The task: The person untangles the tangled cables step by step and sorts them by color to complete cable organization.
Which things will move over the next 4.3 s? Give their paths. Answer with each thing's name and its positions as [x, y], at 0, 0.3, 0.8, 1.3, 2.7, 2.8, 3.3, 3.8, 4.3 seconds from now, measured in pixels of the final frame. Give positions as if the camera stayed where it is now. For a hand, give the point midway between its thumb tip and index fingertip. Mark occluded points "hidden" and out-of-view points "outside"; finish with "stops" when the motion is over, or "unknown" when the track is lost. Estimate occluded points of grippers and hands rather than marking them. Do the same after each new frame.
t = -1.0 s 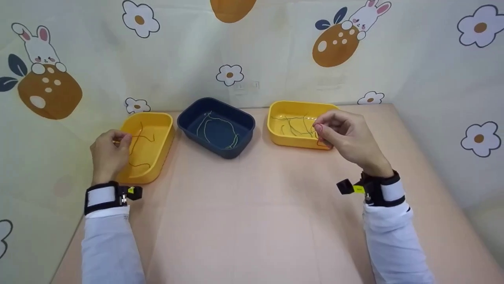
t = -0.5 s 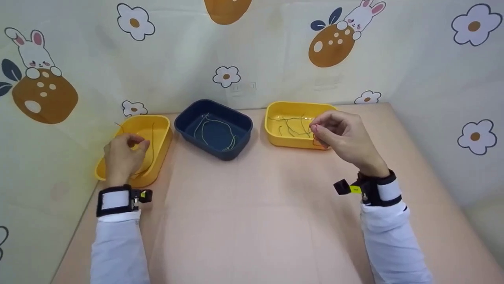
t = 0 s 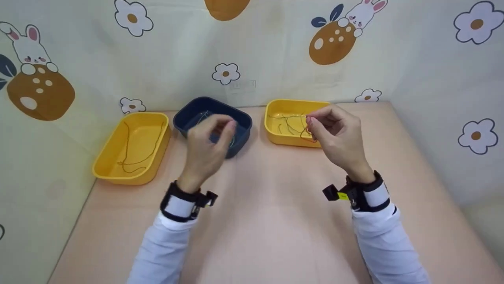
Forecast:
thin red cable: [303, 134] [288, 135] [277, 142] [272, 136] [258, 127] [257, 127] [260, 124] [258, 114] [246, 120]
left hand: [230, 126] [278, 138] [270, 135] [262, 143] [215, 127] [213, 125] [211, 119] [216, 136] [202, 128]
right hand: [304, 122] [293, 127] [286, 132] [292, 133] [308, 137] [309, 137] [308, 138] [305, 131] [302, 133]

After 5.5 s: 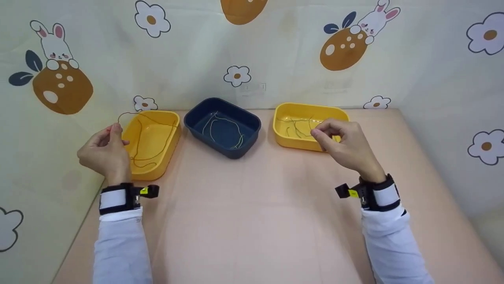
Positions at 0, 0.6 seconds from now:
thin red cable: [146, 117] [145, 131]
left hand: [114, 125] [112, 135]

